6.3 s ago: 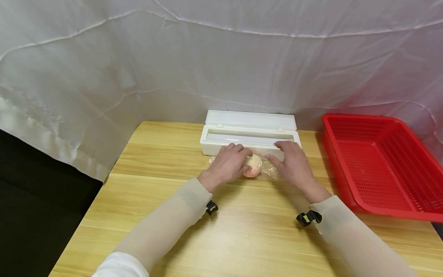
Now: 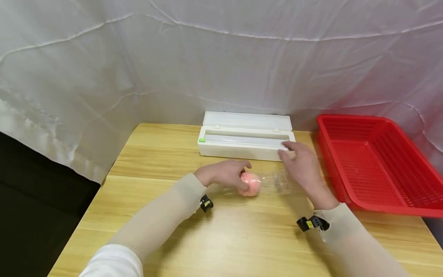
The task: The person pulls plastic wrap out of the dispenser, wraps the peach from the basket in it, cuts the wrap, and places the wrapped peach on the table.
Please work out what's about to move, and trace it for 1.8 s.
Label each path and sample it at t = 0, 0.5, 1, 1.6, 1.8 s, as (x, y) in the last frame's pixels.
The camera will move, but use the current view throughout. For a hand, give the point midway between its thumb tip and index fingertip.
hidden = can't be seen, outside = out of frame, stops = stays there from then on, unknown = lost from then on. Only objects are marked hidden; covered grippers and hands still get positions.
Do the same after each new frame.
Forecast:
clear plastic wrap sheet: (256, 183) (234, 185) (229, 183) stops
left hand: (251, 181) (239, 171) (206, 166) (204, 165) unknown
right hand: (280, 149) (245, 182) stops

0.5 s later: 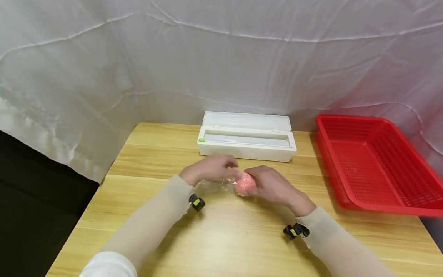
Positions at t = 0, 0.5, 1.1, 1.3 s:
left hand: (238, 170) (206, 166) (203, 164) unknown

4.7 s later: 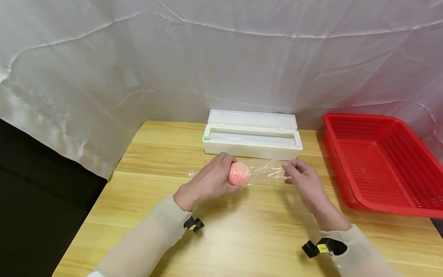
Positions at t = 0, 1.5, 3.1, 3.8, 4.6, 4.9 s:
pink and yellow peach: (239, 175) (246, 179) (259, 183) (246, 171) (249, 178) (254, 176)
clear plastic wrap sheet: (255, 172) (260, 176) (259, 183) (246, 171) (249, 178) (254, 176)
left hand: (240, 176) (247, 182) (259, 184) (248, 173) (256, 178) (259, 178)
right hand: (282, 165) (281, 158) (250, 175) (248, 171) (251, 163) (262, 149)

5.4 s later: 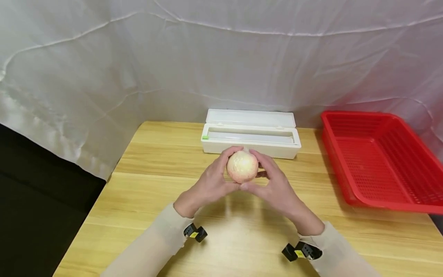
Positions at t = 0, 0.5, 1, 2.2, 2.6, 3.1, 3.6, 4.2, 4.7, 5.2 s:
pink and yellow peach: (242, 167) (243, 168) (243, 171) (234, 177) (238, 187) (235, 188) (236, 188) (235, 186) (235, 185) (238, 184)
clear plastic wrap sheet: (242, 165) (243, 162) (245, 160) (248, 172) (251, 180) (248, 177) (249, 178) (248, 172) (251, 172) (251, 174)
left hand: (246, 168) (244, 161) (246, 166) (243, 177) (246, 183) (242, 185) (244, 186) (241, 182) (244, 181) (245, 180)
right hand: (247, 164) (246, 170) (248, 165) (271, 151) (266, 161) (270, 161) (267, 162) (271, 152) (267, 154) (259, 161)

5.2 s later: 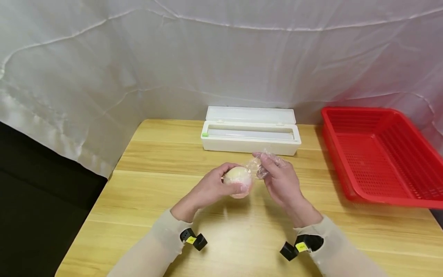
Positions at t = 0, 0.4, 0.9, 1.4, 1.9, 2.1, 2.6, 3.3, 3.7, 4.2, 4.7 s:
pink and yellow peach: (238, 182) (235, 175) (235, 175) (236, 172) (240, 174) (242, 169) (240, 173) (245, 174) (247, 170) stops
clear plastic wrap sheet: (251, 172) (239, 175) (236, 172) (235, 171) (240, 172) (242, 167) (240, 173) (245, 174) (247, 170) stops
left hand: (245, 177) (242, 172) (241, 163) (235, 163) (240, 165) (237, 157) (239, 161) (240, 159) (243, 157) stops
right hand: (258, 158) (238, 174) (230, 180) unknown

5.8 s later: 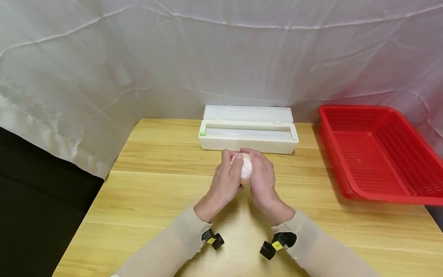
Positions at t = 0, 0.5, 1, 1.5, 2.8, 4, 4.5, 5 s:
pink and yellow peach: (244, 168) (237, 157) (235, 163) (237, 169) (234, 171) (240, 172) (249, 175) (251, 175)
clear plastic wrap sheet: (244, 168) (237, 157) (235, 163) (237, 169) (234, 171) (240, 172) (249, 175) (251, 175)
left hand: (241, 156) (229, 144) (230, 149) (232, 154) (234, 155) (240, 174) (254, 175) (254, 174)
right hand: (247, 151) (239, 157) (246, 151) (245, 156) (236, 167) (245, 171) (253, 157) (254, 155)

